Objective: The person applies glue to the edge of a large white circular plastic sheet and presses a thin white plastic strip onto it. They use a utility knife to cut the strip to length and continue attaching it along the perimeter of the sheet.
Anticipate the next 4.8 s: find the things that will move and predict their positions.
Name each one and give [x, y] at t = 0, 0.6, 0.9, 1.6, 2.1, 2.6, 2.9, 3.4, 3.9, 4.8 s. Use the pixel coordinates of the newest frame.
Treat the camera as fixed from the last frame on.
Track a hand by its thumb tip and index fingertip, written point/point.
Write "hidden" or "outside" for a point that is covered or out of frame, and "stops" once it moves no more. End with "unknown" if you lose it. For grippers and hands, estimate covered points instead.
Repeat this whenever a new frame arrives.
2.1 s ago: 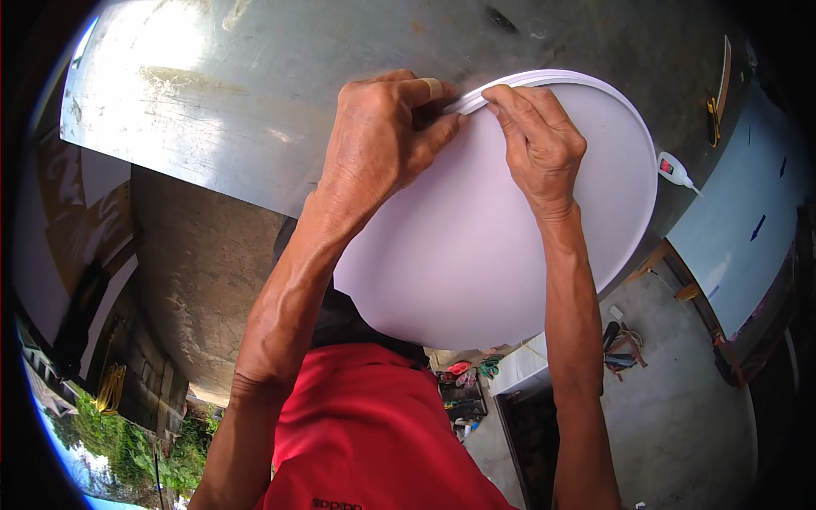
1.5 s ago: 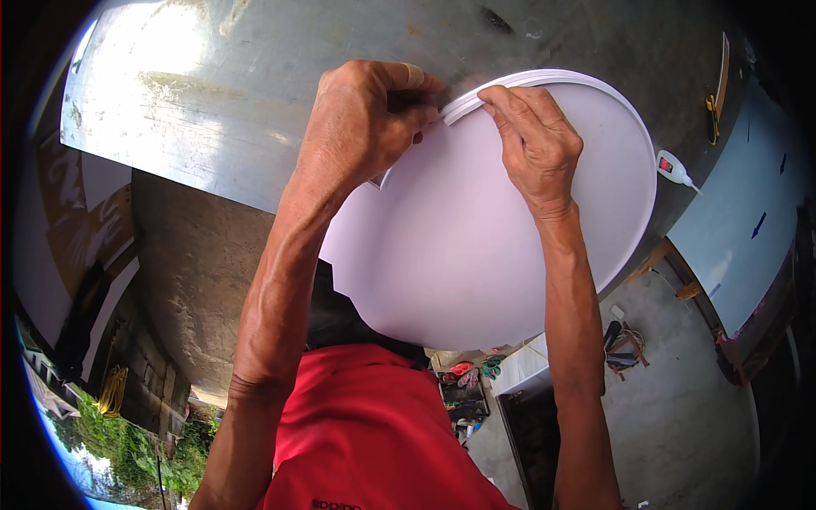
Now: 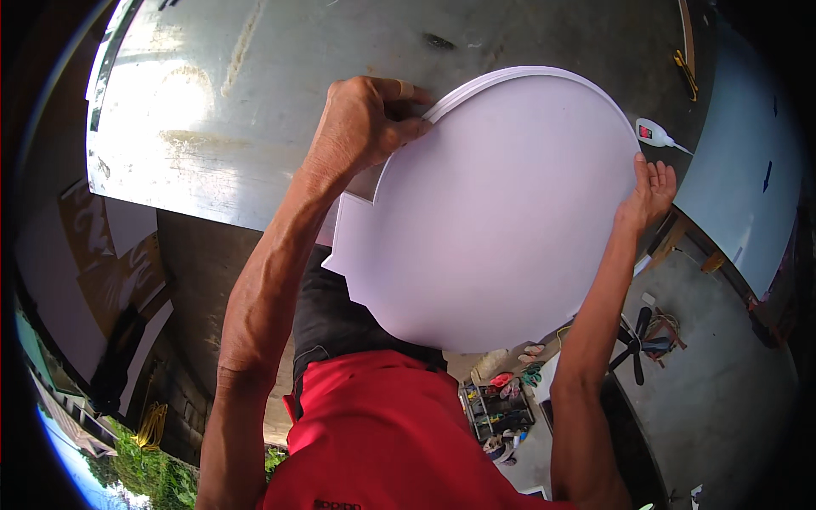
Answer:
small white glue bottle: [653, 133] [654, 129] [606, 197] [452, 248] [445, 250] [441, 242] [437, 239] [440, 236] [435, 239] [434, 247]
curved white plastic rim strip: [567, 74] [609, 96] [635, 128] [465, 83] [455, 94] [461, 86] [466, 81] [470, 78] [469, 79] [463, 82]
right hand: [636, 152]/[666, 164] [643, 118]/[646, 119] [585, 186]/[596, 172] [433, 237]/[459, 235] [434, 239]/[458, 236] [423, 228]/[451, 229] [419, 230]/[448, 229] [422, 226]/[450, 224] [417, 230]/[445, 227] [416, 241]/[442, 233]

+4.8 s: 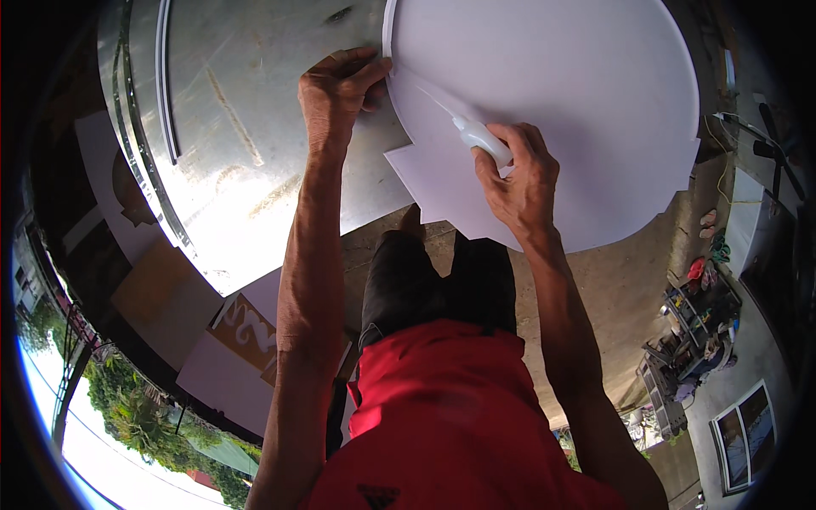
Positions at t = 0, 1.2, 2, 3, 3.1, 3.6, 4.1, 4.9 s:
small white glue bottle: [483, 140] [499, 130] [480, 111] [480, 134] [482, 139] [488, 152] [544, 133] outside
curved white plastic rim strip: [389, 19] [387, 15] [390, 9] [389, 14] [390, 14] [389, 12] outside outside
left hand: [386, 60]/[374, 53] [385, 62]/[372, 55] [386, 61]/[373, 56] [386, 62]/[373, 55] [386, 61]/[374, 54] [387, 62]/[374, 56] [387, 63]/[374, 58] [380, 77]/[367, 69]
right hand: [479, 151]/[490, 127] [490, 139]/[504, 120] [472, 121]/[488, 104] [474, 143]/[486, 124] [476, 147]/[486, 128] [484, 158]/[491, 141] [538, 141]/[539, 122] outside

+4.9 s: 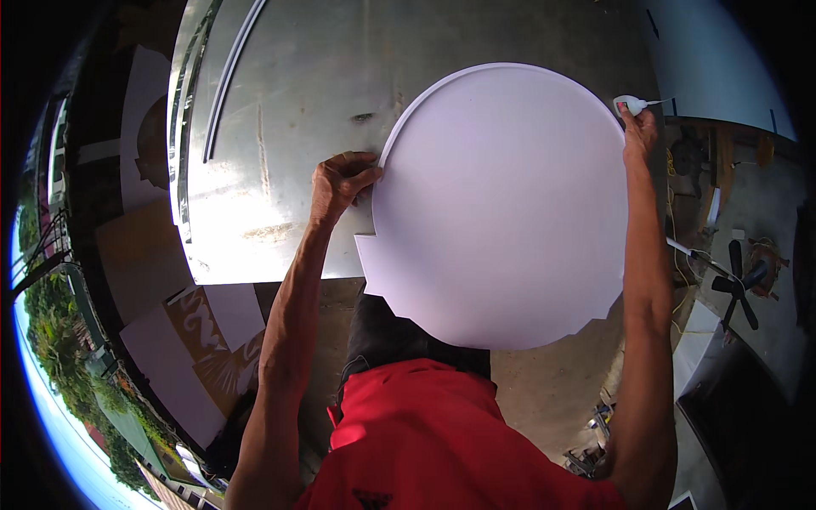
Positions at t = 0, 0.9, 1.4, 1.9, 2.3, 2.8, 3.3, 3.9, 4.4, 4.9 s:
curved white plastic rim strip: [535, 69] [579, 84] [579, 85] [560, 77] [554, 72] [550, 73] [566, 78] [568, 77] [600, 98] [607, 109]
left hand: [377, 172]/[372, 160] [397, 165]/[390, 153] [399, 167]/[393, 161] [403, 169]/[396, 164] [403, 170]/[398, 164] [402, 170]/[396, 164] [404, 168]/[399, 162] [398, 169]/[394, 159] [395, 165]/[390, 156] [391, 163]/[386, 157]
right hand: [621, 104]/[631, 103] [406, 146]/[422, 170] [410, 150]/[428, 171] [411, 152]/[427, 169] [411, 150]/[431, 170] [412, 152]/[432, 169] [411, 150]/[431, 166] [405, 148]/[428, 170] [413, 151]/[416, 155] outside

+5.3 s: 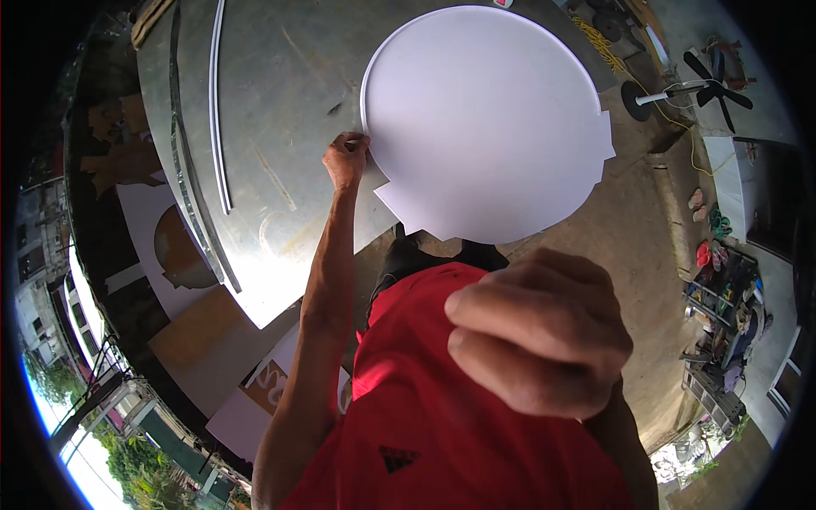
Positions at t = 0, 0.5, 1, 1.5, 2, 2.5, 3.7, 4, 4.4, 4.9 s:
large white circular plastic sheet: [482, 125] [482, 125] [489, 125] [478, 121] [458, 114] [462, 106] stops
curved white plastic rim strip: [482, 6] [481, 5] [464, 6] [465, 7] [444, 0] stops
long thin white plastic strip: [217, 96] [217, 96] [217, 96] [217, 96] [217, 96] [217, 96] [214, 101] [236, 125] [270, 149] [326, 179]
left hand: [366, 137]/[360, 137] [377, 228]/[379, 240] [413, 232]/[420, 227] [382, 220]/[392, 219] [355, 191]/[362, 190] [262, 191]/[251, 189] [248, 192]/[251, 189] [286, 226]/[290, 221] [337, 292]/[341, 286] [371, 341]/[373, 335]
right hand: [473, 318]/[457, 332] [608, 197]/[610, 195] [587, 182]/[583, 179] [573, 193]/[570, 188] [554, 195]/[552, 188] [554, 216]/[548, 222] [534, 240]/[531, 241] [503, 209]/[500, 213] [419, 145]/[414, 148] [342, 123]/[339, 126]

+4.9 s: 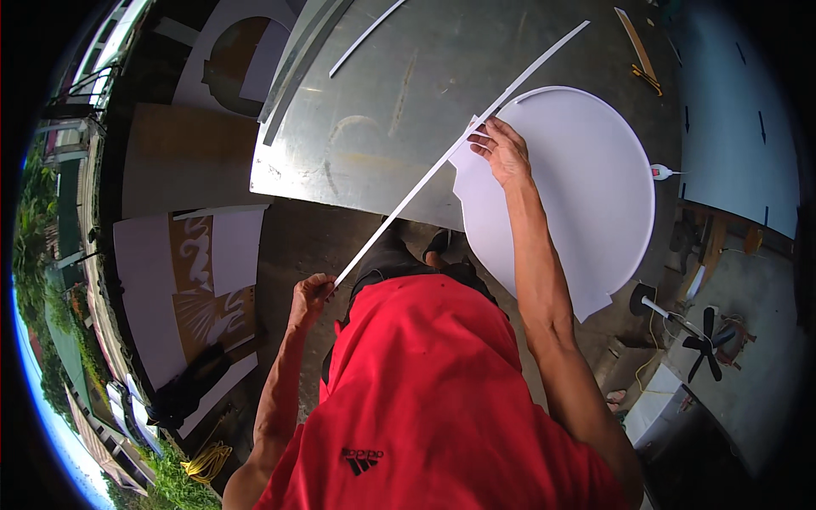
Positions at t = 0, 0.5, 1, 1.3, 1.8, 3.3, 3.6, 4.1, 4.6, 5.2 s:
long thin white plastic strip: [453, 149] [458, 124] [423, 110] [405, 97] [424, 60] [400, 85] [396, 91] stops
yellow and black utility knife: [648, 79] [648, 79] [648, 79] [648, 79] [648, 79] [442, 82] [437, 86] [434, 88] stops
left hand: [330, 286]/[335, 282] [299, 246]/[301, 241] [402, 139]/[396, 126] [395, 117]/[395, 112] [373, 114]/[372, 102] [413, 96]/[402, 83] [414, 91]/[408, 84] stops
right hand: [488, 119]/[480, 117] [497, 104]/[485, 102] [429, 112]/[420, 112] [481, 116]/[476, 117] [625, 96]/[636, 88] [442, 100]/[453, 94] [443, 102]/[450, 94] [439, 105]/[448, 97] stops

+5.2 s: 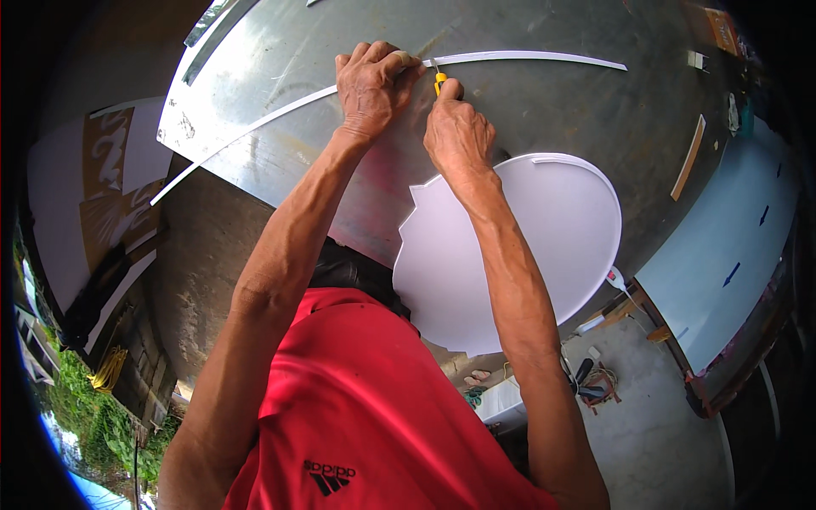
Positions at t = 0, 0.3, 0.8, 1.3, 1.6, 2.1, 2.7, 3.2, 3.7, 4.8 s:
long thin white plastic strip: [393, 70] [390, 72] [388, 74] [385, 76] [385, 76] [383, 77] [387, 76] [370, 74] [265, 181] [226, 72]
short white plastic strip offcut: hidden hidden hidden hidden hidden hidden hidden hidden [532, 185] [555, 44]
yellow and black utility knife: [440, 83] [440, 84] [442, 85] [442, 89] [442, 89] [444, 91] [449, 104] [489, 88] [514, 114] [514, 114]
left hand: [421, 68]/[415, 64] [423, 69]/[417, 65] [423, 69]/[416, 66] [425, 70]/[417, 67] [425, 71]/[418, 67] [426, 72]/[420, 68] [425, 69]/[418, 65] [399, 67]/[390, 64] [383, 74]/[376, 70] [400, 221]/[408, 216]
right hand: [436, 107]/[451, 99] [437, 111]/[451, 102] [438, 113]/[452, 101] [435, 112]/[450, 108] [435, 112]/[450, 110] [436, 114]/[451, 111] [438, 123]/[458, 118] [476, 91]/[494, 63] [428, 92]/[438, 90] [452, 162]/[403, 159]

